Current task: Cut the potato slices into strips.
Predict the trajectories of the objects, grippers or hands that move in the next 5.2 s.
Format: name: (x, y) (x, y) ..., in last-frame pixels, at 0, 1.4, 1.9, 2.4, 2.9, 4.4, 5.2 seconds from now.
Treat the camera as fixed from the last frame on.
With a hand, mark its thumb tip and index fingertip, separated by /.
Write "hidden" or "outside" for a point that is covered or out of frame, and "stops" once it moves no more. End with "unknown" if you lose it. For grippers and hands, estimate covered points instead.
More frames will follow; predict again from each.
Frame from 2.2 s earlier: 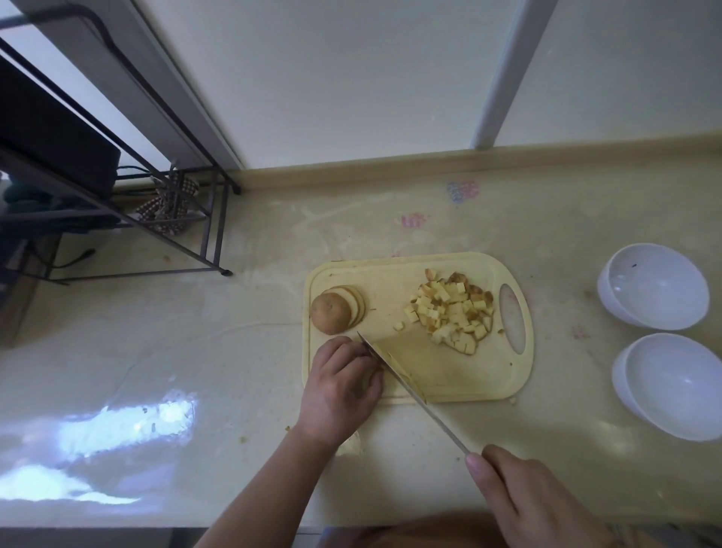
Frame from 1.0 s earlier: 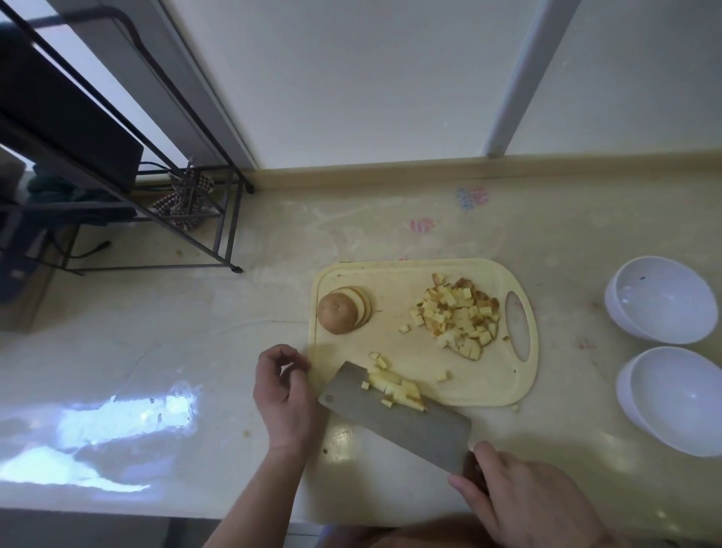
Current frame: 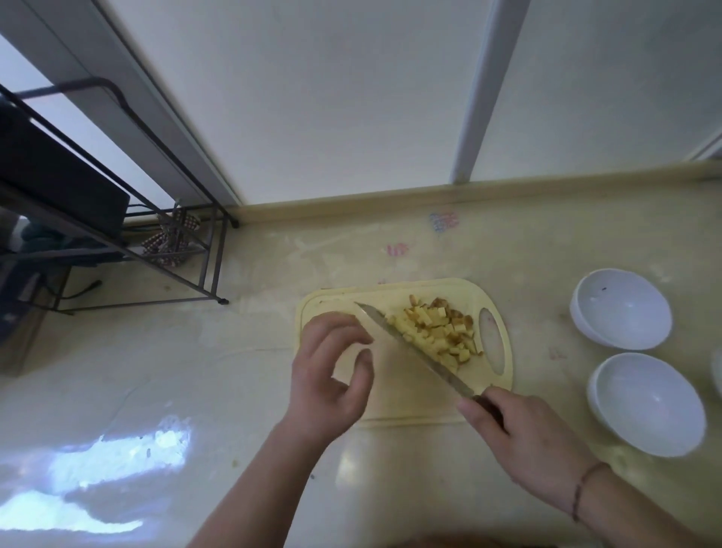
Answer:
steel cleaver with wooden handle: (426, 359) (444, 389) (439, 385) (466, 391) (439, 381) (445, 345) (448, 347)
rounded brown potato end piece: (318, 338) (318, 338) (325, 333) (332, 327) hidden (316, 336) (316, 336)
large round potato slices: (346, 328) (346, 328) (347, 328) (348, 329) (350, 324) (373, 300) (371, 348)
smaller round potato slices: (336, 328) (336, 328) (339, 327) (341, 326) (342, 324) hidden (343, 307)
left hand: (363, 345)/(368, 340) (439, 356)/(411, 356) (392, 336)/(387, 338) (351, 342)/(344, 298) (356, 341)/(351, 301) (366, 292)/(371, 281) (413, 314)/(392, 301)
right hand: (475, 400)/(489, 424) (449, 422)/(471, 401) (477, 446)/(482, 412) (537, 470)/(523, 448) (475, 427)/(503, 475) (480, 383)/(477, 431) (488, 390)/(483, 440)

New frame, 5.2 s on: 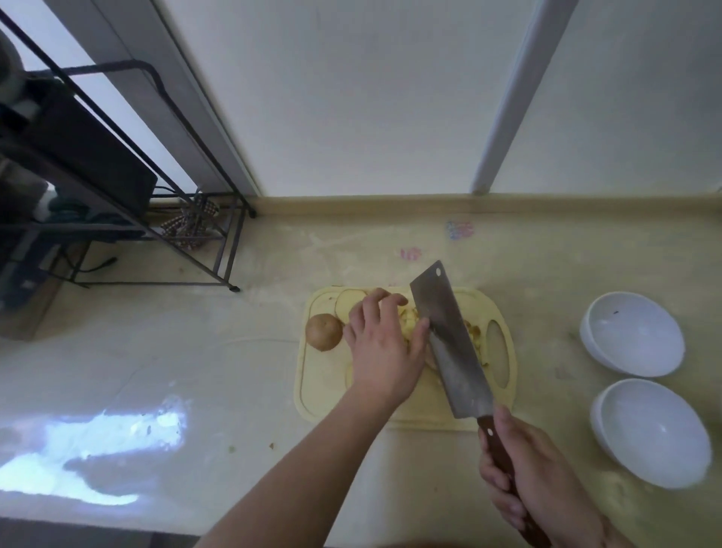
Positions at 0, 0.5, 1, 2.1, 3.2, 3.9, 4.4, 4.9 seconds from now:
steel cleaver with wooden handle: (456, 355) (471, 363) (423, 401) (419, 395) (402, 388) (400, 391) (399, 393) (393, 407)
large round potato slices: (377, 349) (373, 377) (383, 383) (385, 386) (382, 391) (379, 395) (376, 397) (372, 400)
left hand: (423, 319)/(402, 305) (374, 383)/(372, 348) (386, 403)/(384, 372) (386, 404)/(387, 379) (385, 404)/(381, 382) (385, 402)/(377, 389) (383, 403)/(376, 388) (376, 404)/(370, 392)
right hand: (493, 402)/(483, 451) (523, 439)/(506, 472) (448, 450)/(474, 491) (463, 438)/(473, 483) (445, 426)/(454, 472) unknown

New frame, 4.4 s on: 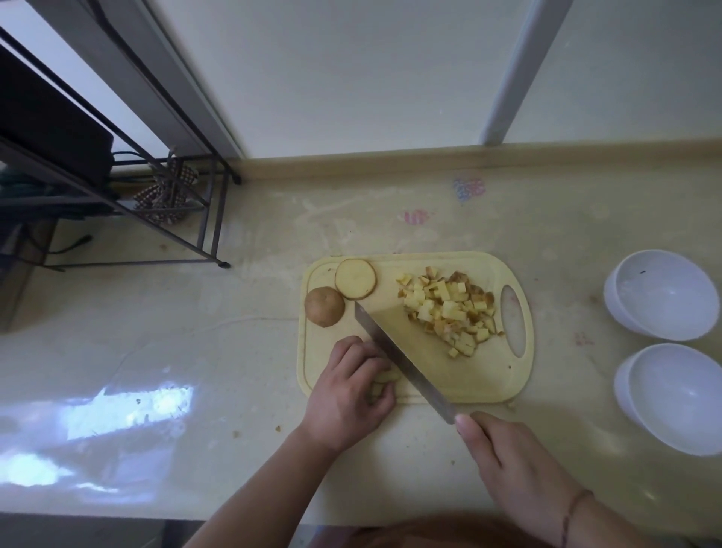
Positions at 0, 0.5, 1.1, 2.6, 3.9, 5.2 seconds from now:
steel cleaver with wooden handle: (412, 371) (406, 388) (388, 365) (411, 403) (409, 434) (527, 410)
large round potato slices: (386, 374) (381, 377) (381, 378) (394, 384) (409, 353) (396, 363)
left hand: (393, 379)/(384, 364) (385, 381)/(378, 369) (386, 381)/(379, 370) (345, 362)/(343, 356) (381, 351)/(401, 340) (381, 351)/(387, 345)
right hand: (468, 411)/(480, 454) (467, 448)/(484, 472) (435, 401)/(452, 441) (481, 466)/(481, 462) (522, 547)/(466, 443) (611, 504)/(596, 492)

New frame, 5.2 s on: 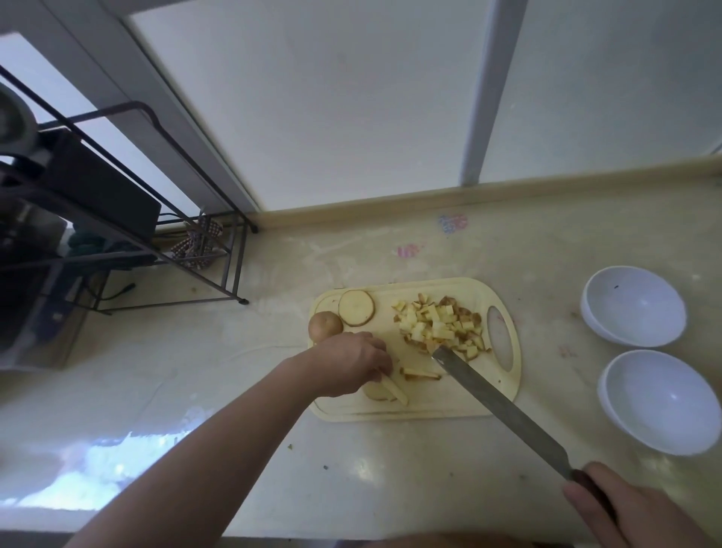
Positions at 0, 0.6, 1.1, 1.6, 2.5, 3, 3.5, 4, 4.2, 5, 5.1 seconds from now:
steel cleaver with wooden handle: (511, 417) (506, 410) (505, 408) (497, 406) (498, 412) (461, 414) (426, 391) (424, 396) (422, 399) (417, 393) (413, 397)
large round potato slices: (395, 382) (414, 371) (395, 383) (419, 386) (388, 387) (381, 375) (392, 376) (391, 384) stops
left hand: (380, 371)/(386, 366) (407, 380)/(407, 359) (393, 364)/(398, 366) (413, 382)/(415, 382) (379, 407)/(399, 367) (390, 389)/(375, 349) (410, 391)/(381, 355) (398, 390)/(391, 369) (398, 391)/(394, 369) (395, 396)/(384, 380) (394, 395)/(384, 380)
right hand: (580, 493)/(586, 496) (573, 492)/(575, 493) (572, 489)/(573, 489) (564, 492)/(568, 489) (561, 493)/(570, 497) (489, 473)/(525, 490) (459, 434)/(486, 476) (465, 435)/(493, 479) (460, 447)/(474, 458) (471, 440)/(476, 467) (473, 454)/(471, 471)

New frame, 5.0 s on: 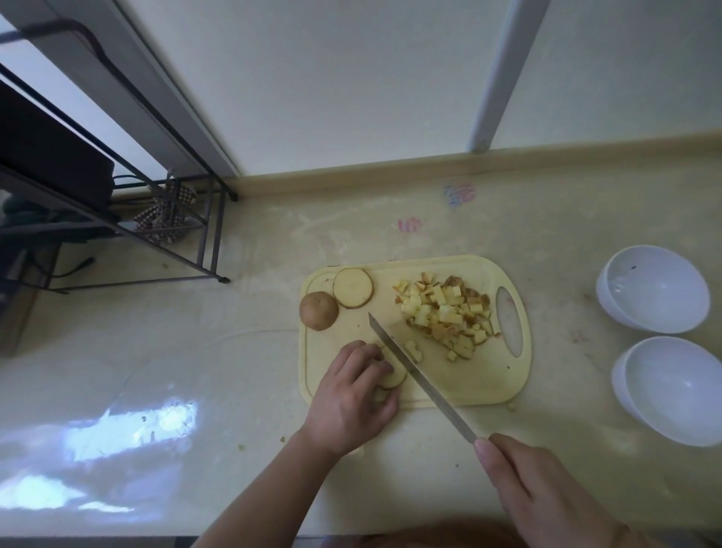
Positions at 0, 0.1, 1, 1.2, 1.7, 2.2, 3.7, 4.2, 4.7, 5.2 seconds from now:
steel cleaver with wooden handle: (429, 388) (425, 392) (433, 385) (420, 401) (410, 396) (413, 400) (461, 374) (468, 376) (477, 386) (464, 387)
large round potato slices: (393, 372) (391, 376) (389, 379) (385, 383) (380, 389) (375, 392) (418, 352) (443, 341) hidden hidden
left hand: (397, 384)/(384, 368) (396, 383)/(385, 368) (393, 386)/(381, 375) (390, 386)/(380, 376) (389, 385)/(382, 374) (382, 388)/(376, 381) (395, 358)/(396, 342) (394, 345)/(384, 345) (443, 333)/(422, 346) (370, 290)/(359, 258)
right hand: (503, 452)/(488, 463) (507, 468)/(484, 468) (468, 430)/(502, 472) (460, 445)/(499, 487) (476, 450)/(477, 479) (469, 458)/(479, 476) (542, 442)/(535, 446) (563, 452)/(521, 379) (525, 454)/(511, 381) (540, 450)/(517, 397)

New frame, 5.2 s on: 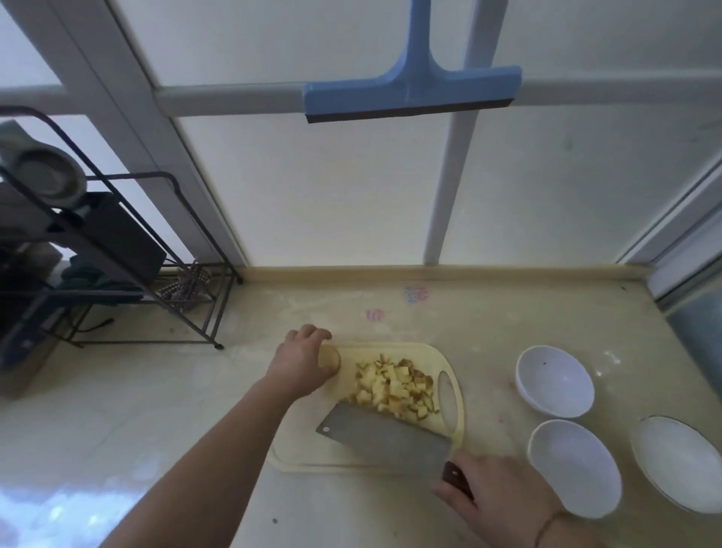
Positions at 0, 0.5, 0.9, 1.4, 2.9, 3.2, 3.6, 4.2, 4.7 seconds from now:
steel cleaver with wooden handle: (393, 442) (398, 424) (369, 446) (364, 420) (349, 423) (343, 432) (345, 442) (347, 432) (354, 450)
smaller round potato slices: (327, 358) (329, 356) (296, 388) (328, 425) (332, 427) stops
left hand: (334, 363)/(329, 336) (337, 371)/(333, 332) (310, 401)/(294, 366) (332, 449)/(335, 403) (335, 440)/(332, 425) stops
right hand: (433, 485)/(439, 460) (427, 449)/(462, 489) (406, 460)/(419, 504) (396, 454)/(412, 489) (379, 457)/(393, 505) (372, 472)/(395, 519) (373, 484)/(398, 526) (374, 471)/(399, 515) (385, 489)/(413, 533)

